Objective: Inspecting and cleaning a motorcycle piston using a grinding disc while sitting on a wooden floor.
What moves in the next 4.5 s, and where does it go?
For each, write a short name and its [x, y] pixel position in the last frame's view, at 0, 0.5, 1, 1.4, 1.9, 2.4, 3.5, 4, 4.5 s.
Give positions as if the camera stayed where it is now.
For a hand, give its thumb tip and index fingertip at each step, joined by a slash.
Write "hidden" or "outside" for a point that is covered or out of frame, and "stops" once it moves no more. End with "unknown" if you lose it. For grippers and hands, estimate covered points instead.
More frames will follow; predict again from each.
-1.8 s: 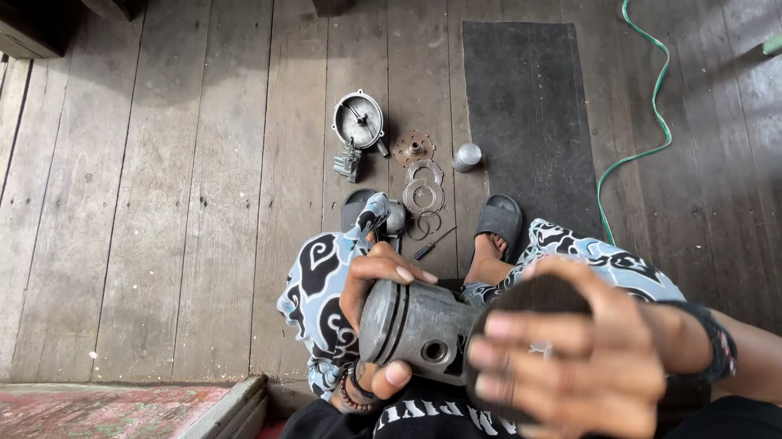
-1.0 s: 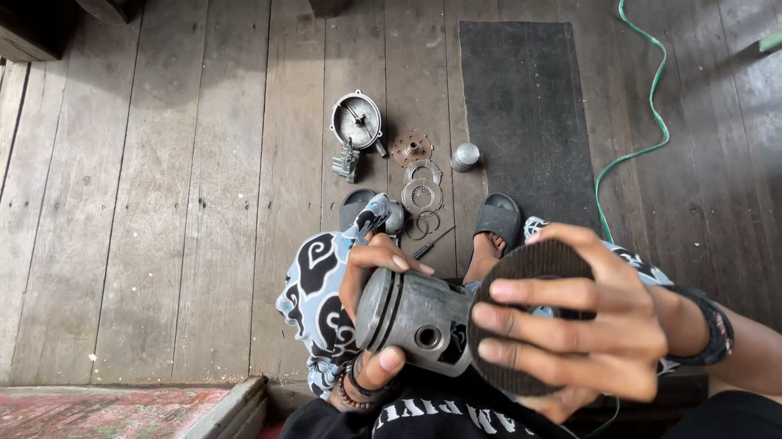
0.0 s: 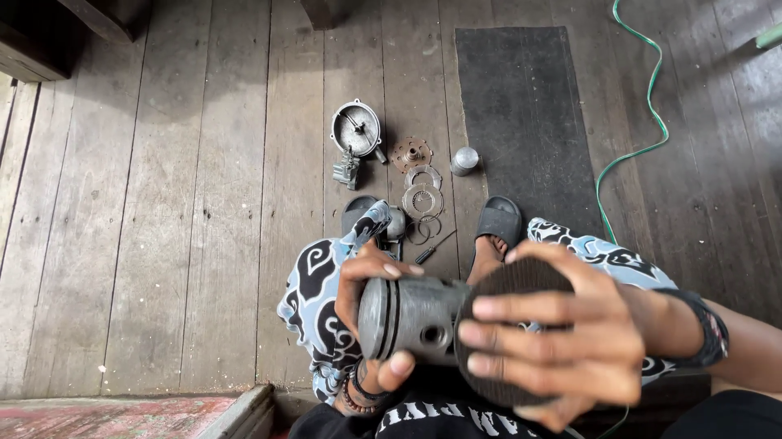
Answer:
large grey metal piston: [413, 320] [408, 327] [411, 327] [408, 320] [412, 339] [412, 321] [408, 321] [423, 302] [433, 263]
dark round grinding disc: [523, 330] [524, 344] [525, 317] [515, 351] [530, 307] [521, 333] [529, 211] [544, 188] [551, 190]
left hand: [408, 359]/[397, 277] [403, 366]/[394, 282] [405, 356]/[397, 272] [402, 355]/[395, 270] [399, 363]/[397, 276] [404, 354]/[395, 271] [398, 359]/[381, 271] [420, 336]/[394, 256] [450, 306]/[394, 238]
right hand: [505, 387]/[478, 353] [512, 408]/[482, 367] [509, 377]/[478, 344] [493, 384]/[470, 371] [513, 374]/[481, 333] [502, 392]/[474, 361] [528, 257]/[490, 213] [568, 223]/[517, 186] [581, 227]/[524, 182]

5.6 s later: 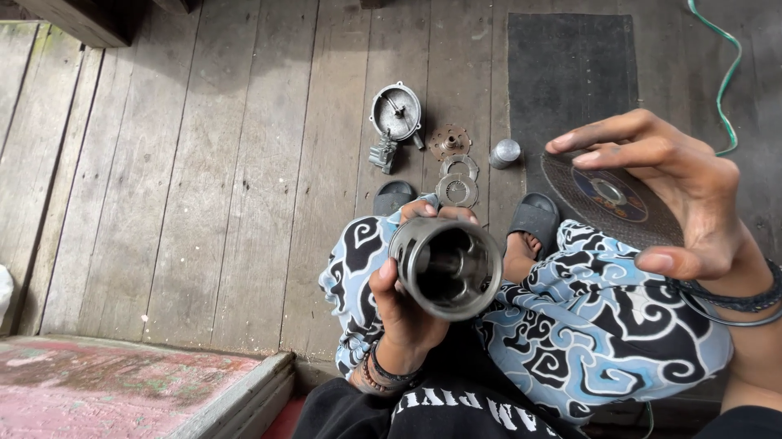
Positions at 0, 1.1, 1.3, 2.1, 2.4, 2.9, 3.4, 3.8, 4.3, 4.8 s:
large grey metal piston: [447, 266] [414, 245] [394, 244] [439, 221] [433, 214] [444, 198] [405, 216] [415, 232] [418, 239] [427, 240]
dark round grinding disc: [608, 195] [469, 203] hidden hidden hidden hidden hidden hidden hidden hidden
thin black-handled file tool: [465, 231] [465, 231] [465, 231] hidden hidden [667, 226] [481, 295] [477, 294] [492, 300] [530, 298]
left hand: [391, 263]/[436, 219] [376, 277]/[392, 226] [362, 285]/[382, 223] [409, 255]/[414, 182] [380, 235]/[419, 187] [388, 213]/[443, 168] [364, 255]/[367, 180] [404, 290]/[395, 200] [417, 294]/[389, 203] [422, 287]/[388, 187]
right hand: [641, 262]/[587, 170] [459, 207]/[465, 184] [457, 228]/[463, 202] [449, 234]/[447, 226] [465, 206]/[462, 202] [706, 238]/[679, 210] [561, 300]/[541, 273] [559, 298]/[522, 276] [570, 325]/[530, 292] [590, 318]/[593, 303]

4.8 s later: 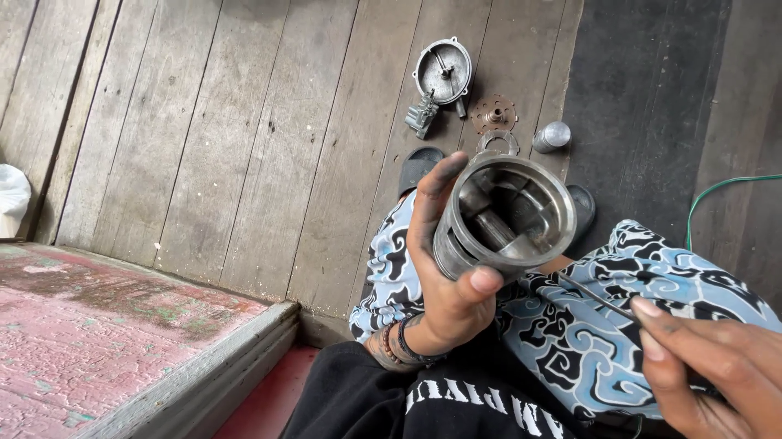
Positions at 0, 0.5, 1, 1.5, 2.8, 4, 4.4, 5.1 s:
large grey metal piston: [505, 222] [511, 233] [512, 237] [512, 239] [512, 227] [390, 174] [353, 155] [465, 169]
thin black-handled file tool: [611, 306] [598, 317] [599, 323] [598, 326] [615, 316] [604, 151] [509, 191] [490, 203]
left hand: [497, 275]/[462, 153] [516, 299]/[471, 179] [513, 305]/[478, 178] [513, 306]/[476, 180] [507, 281]/[463, 171] [369, 223]/[367, 135] [361, 211]/[345, 120] [481, 224]/[438, 131]
right hand: [647, 332]/[657, 318] [640, 344]/[640, 325] [647, 355]/[643, 332] [645, 357]/[635, 331] [650, 343]/[652, 313] [610, 168]/[609, 150] [509, 205]/[511, 196] unknown

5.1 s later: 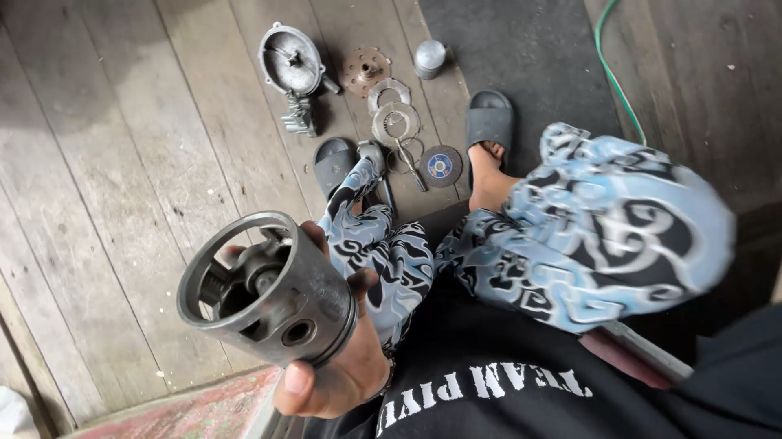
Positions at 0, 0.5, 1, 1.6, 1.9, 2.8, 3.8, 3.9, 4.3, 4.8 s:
large grey metal piston: [269, 293] [202, 316] [226, 305] [246, 294] [257, 290] [234, 299] [226, 319] [242, 319] [249, 301] [277, 277]
left hand: [299, 372]/[229, 251] [212, 346]/[185, 270] [224, 333]/[190, 266] [252, 327]/[202, 249] [258, 306]/[212, 250] [239, 334]/[193, 254] [249, 403]/[189, 281] [255, 394]/[205, 276] [246, 375]/[220, 257] [256, 353]/[265, 253]

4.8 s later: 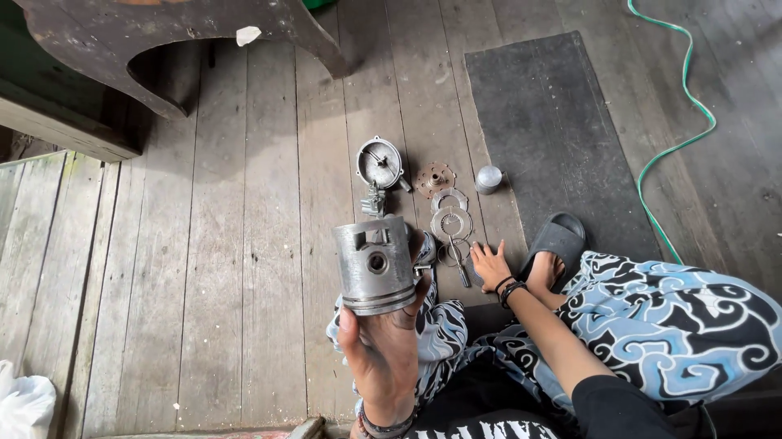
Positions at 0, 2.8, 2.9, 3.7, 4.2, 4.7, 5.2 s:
large grey metal piston: [375, 265] hidden hidden [313, 371] [270, 332] [472, 286] [461, 268]
dark round grinding disc: hidden hidden hidden [497, 211] [541, 230] [539, 338] [516, 290]
right hand: [487, 290]/[473, 246] [435, 251]/[455, 231] [435, 247]/[455, 230] [521, 211]/[504, 200] [595, 225]/[548, 191] [524, 399]/[527, 323] [489, 344]/[494, 289]

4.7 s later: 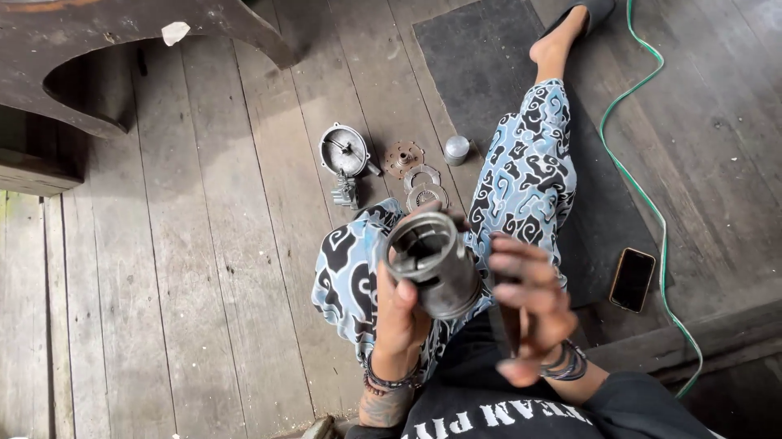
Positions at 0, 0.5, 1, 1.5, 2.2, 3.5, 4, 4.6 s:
large grey metal piston: [434, 265] [423, 248] [414, 259] [414, 257] [427, 255] [428, 257] [432, 260] [435, 267]
dark round grinding disc: [506, 305] [479, 262] [477, 262] [472, 286] [479, 285] [493, 296] [484, 297] [486, 278]
left hand: [420, 288]/[438, 202] [426, 264]/[410, 205] [420, 283]/[403, 210] [407, 285]/[410, 211] [425, 278]/[418, 208] [424, 298]/[421, 217] [427, 308]/[422, 217] [434, 315]/[426, 222]
right hand: [501, 367]/[494, 293] [462, 319]/[458, 265] [463, 317]/[456, 262] [458, 349]/[453, 289] [464, 348]/[463, 292] [466, 351]/[473, 318] [456, 355]/[461, 320] [465, 340]/[467, 302]

